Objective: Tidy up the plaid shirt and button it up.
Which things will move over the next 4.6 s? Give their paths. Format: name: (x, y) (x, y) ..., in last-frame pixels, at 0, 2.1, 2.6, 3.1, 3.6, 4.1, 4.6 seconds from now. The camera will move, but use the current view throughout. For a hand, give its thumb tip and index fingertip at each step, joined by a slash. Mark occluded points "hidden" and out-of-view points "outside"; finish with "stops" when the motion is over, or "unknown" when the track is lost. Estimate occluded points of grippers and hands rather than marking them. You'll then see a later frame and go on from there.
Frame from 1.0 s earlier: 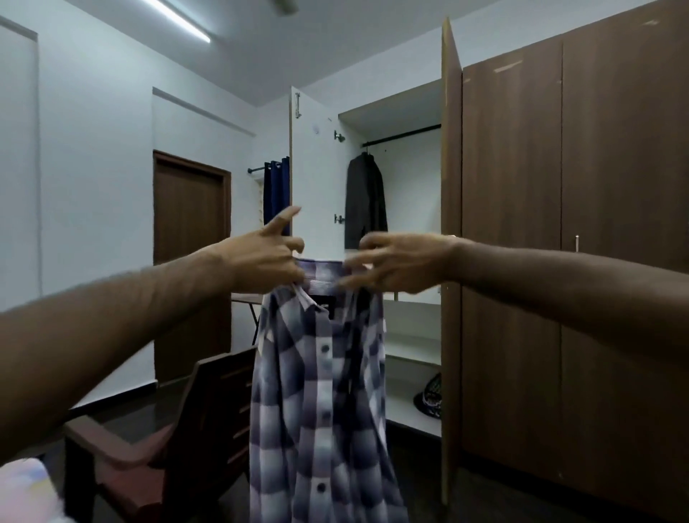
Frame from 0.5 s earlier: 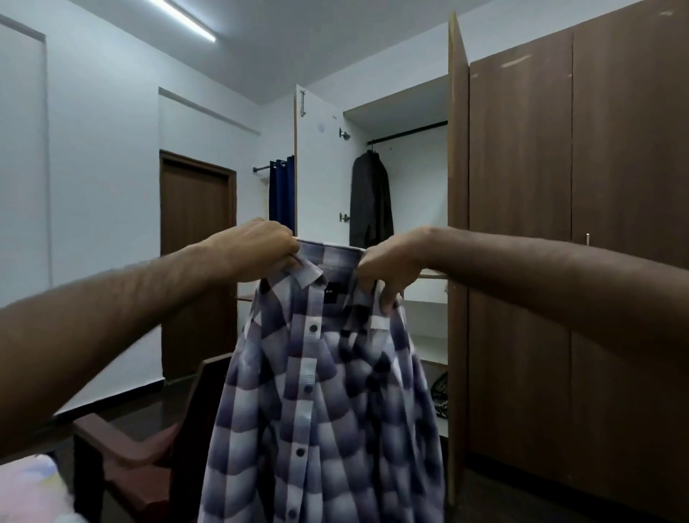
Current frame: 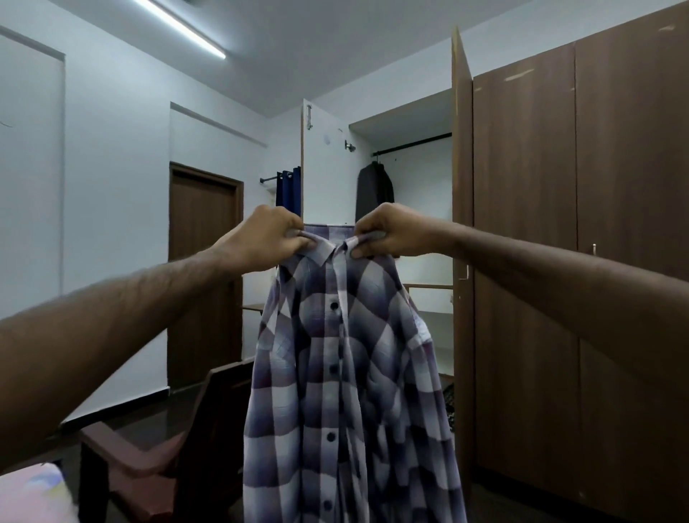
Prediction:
purple and white plaid shirt: (342, 399) outside outside outside outside outside outside
left hand: (313, 241)/(303, 248) outside outside outside outside unknown
right hand: (356, 254)/(359, 251) outside outside outside outside outside outside

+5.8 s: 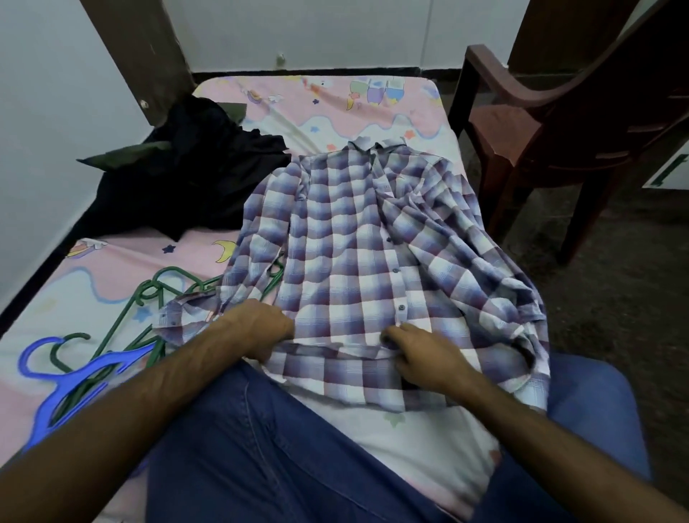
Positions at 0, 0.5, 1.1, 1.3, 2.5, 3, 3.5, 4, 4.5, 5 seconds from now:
purple and white plaid shirt: (366, 253) (367, 258) (374, 255) (376, 254) (377, 258) (382, 262) stops
left hand: (271, 346)/(286, 336) (262, 335)/(260, 326) (400, 325)/(406, 310) (395, 293)/(396, 294) (361, 307)/(356, 299) (376, 339)/(372, 325) (404, 355)/(410, 358) (386, 338)/(385, 336) (378, 331)/(377, 332) (380, 334)/(378, 333)
right hand: (395, 353)/(382, 333) (373, 391)/(353, 392) (507, 284)/(509, 281) (453, 313)/(452, 311) (494, 344)/(480, 321) (522, 375)/(501, 358) (411, 328)/(410, 337) (413, 337)/(422, 340) (394, 338)/(405, 340) (388, 334)/(398, 337)

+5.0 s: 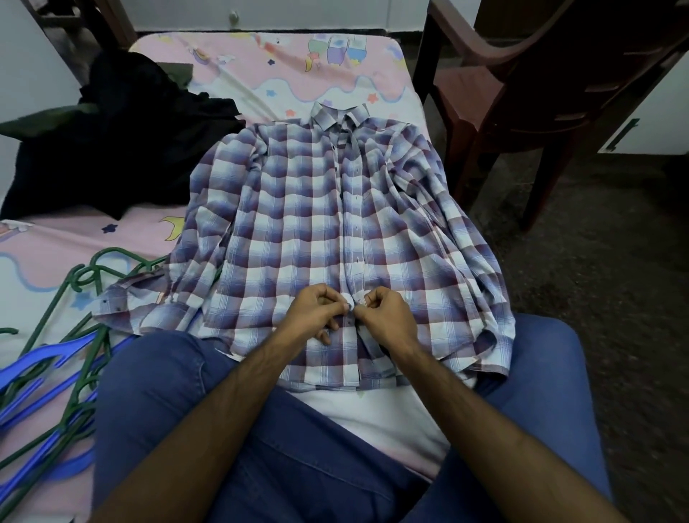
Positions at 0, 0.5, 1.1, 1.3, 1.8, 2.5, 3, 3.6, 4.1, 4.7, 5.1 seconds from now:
right hand: (353, 305)/(362, 308) (355, 308)/(353, 304) (348, 310)/(351, 305) (354, 310)/(351, 305) (351, 312)/(353, 307) (350, 306)/(351, 315) (350, 307)/(356, 309) (349, 309)/(352, 305) (345, 317)/(348, 309) (357, 318)/(347, 305) (347, 309)/(349, 309)

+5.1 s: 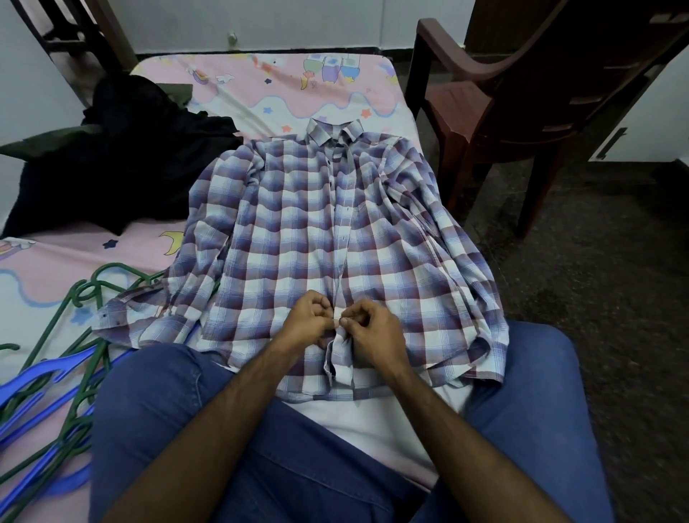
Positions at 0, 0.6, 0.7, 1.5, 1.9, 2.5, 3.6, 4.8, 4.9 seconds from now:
left hand: (335, 326)/(327, 310) (329, 313)/(337, 310) (325, 310)/(334, 311) (355, 379)/(346, 339) (336, 310)/(337, 298) (348, 277)/(346, 270) (343, 275)/(340, 272) (347, 277)/(334, 265) (346, 278)/(333, 266)
right hand: (343, 319)/(345, 319) (363, 341)/(361, 327) (389, 377)/(379, 339) (391, 362)/(388, 351) (367, 375)/(361, 380) (363, 280)/(370, 287) (346, 276)/(348, 276) stops

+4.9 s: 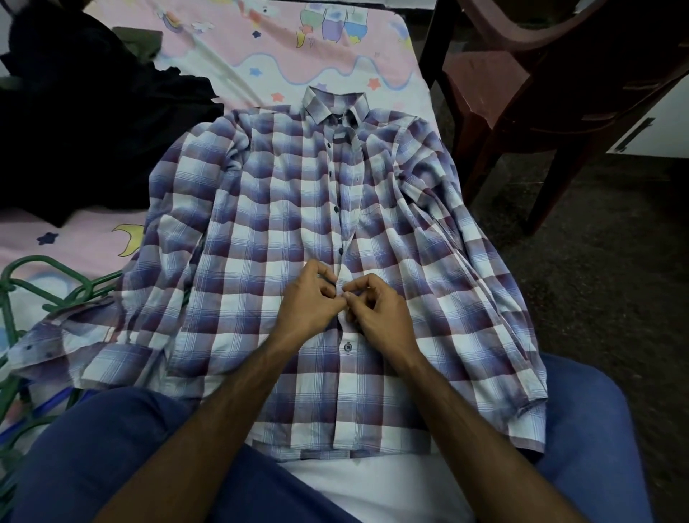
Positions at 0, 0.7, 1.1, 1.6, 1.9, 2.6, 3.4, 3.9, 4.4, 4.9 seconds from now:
purple and white plaid shirt: (338, 250) (341, 260) (341, 272) (346, 303) (341, 283) stops
left hand: (347, 296)/(332, 281) (295, 473)/(301, 415) (304, 406)/(312, 394) (332, 465)/(318, 472) (326, 283)/(331, 273) (338, 289)/(336, 281) (343, 282)/(338, 278) (341, 284)/(337, 273) (338, 285)/(334, 274) (340, 281)/(331, 276)
right hand: (348, 293)/(348, 291) (356, 451)/(350, 375) (378, 423)/(360, 404) (382, 479)/(362, 475) (342, 275)/(348, 290) (347, 291)/(351, 290) (341, 289)/(349, 286) (353, 288)/(345, 283) (348, 289)/(343, 281) (340, 287)/(341, 284)

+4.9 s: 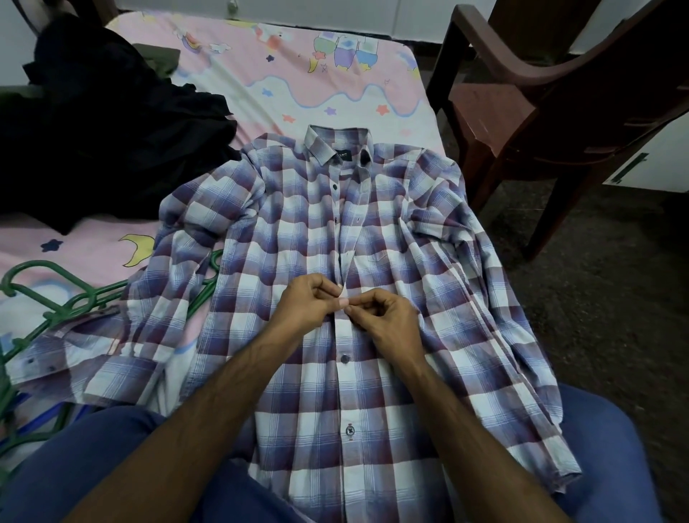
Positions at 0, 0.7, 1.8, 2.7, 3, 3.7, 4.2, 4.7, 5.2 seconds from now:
left hand: (348, 301)/(339, 295) (342, 304)/(347, 294) (336, 255)/(328, 243) (335, 256)/(344, 252) (338, 254)/(342, 249) (341, 256)/(334, 250) (337, 256)/(333, 250) (334, 256)/(327, 245) (330, 248)/(329, 234)
right hand: (348, 307)/(349, 304) (354, 309)/(349, 309) (342, 258)/(352, 266) (343, 260)/(350, 266) (344, 260)/(348, 264) (348, 262)/(343, 259) (341, 264)/(343, 261) (339, 256)/(346, 260) (362, 248)/(356, 242)

